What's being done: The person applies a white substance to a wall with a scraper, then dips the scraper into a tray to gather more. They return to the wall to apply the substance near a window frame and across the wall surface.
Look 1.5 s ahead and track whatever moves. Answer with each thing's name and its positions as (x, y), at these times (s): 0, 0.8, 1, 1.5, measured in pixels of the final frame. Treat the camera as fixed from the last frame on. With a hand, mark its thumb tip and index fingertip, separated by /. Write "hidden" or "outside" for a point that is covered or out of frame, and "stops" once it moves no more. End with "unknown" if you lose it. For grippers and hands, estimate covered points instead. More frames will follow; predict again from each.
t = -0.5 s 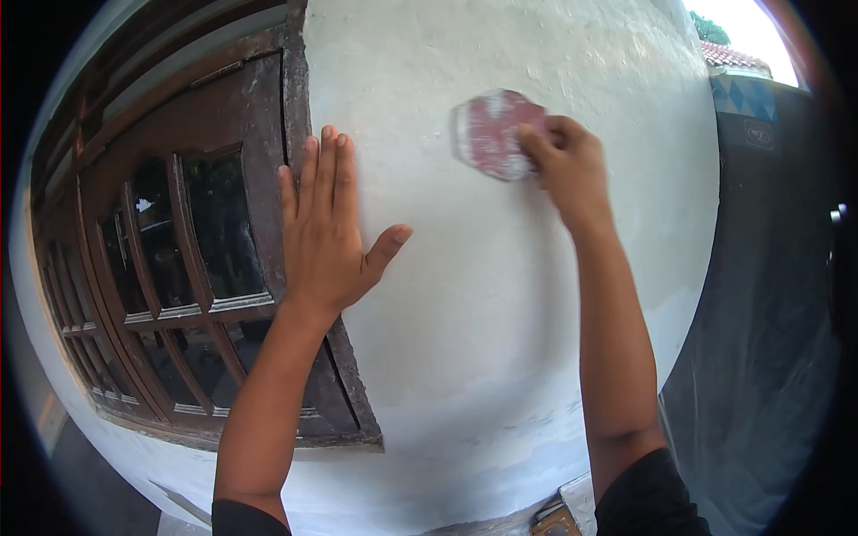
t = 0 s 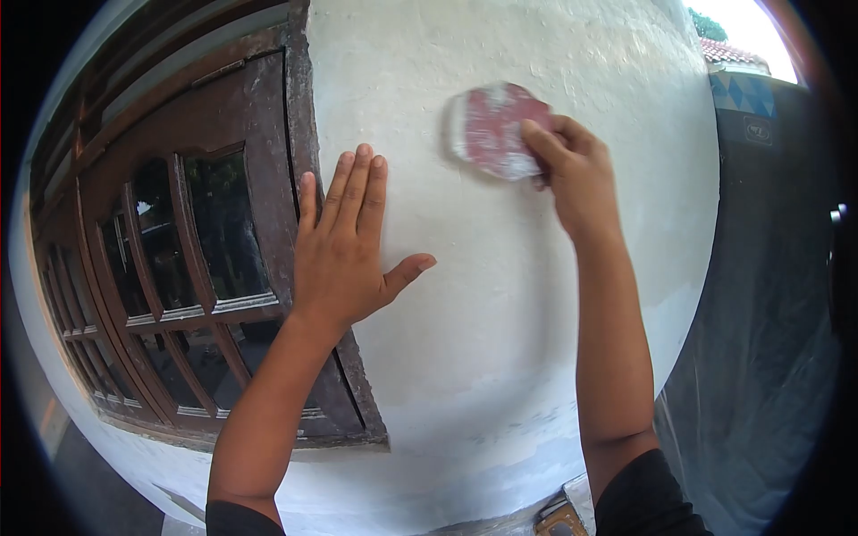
red plastic scraper with white smears: (501, 130) (494, 129) (528, 145) (545, 153)
right hand: (527, 124)/(525, 131) (516, 127)/(517, 133) (550, 142)/(551, 145) (568, 149)/(564, 153)

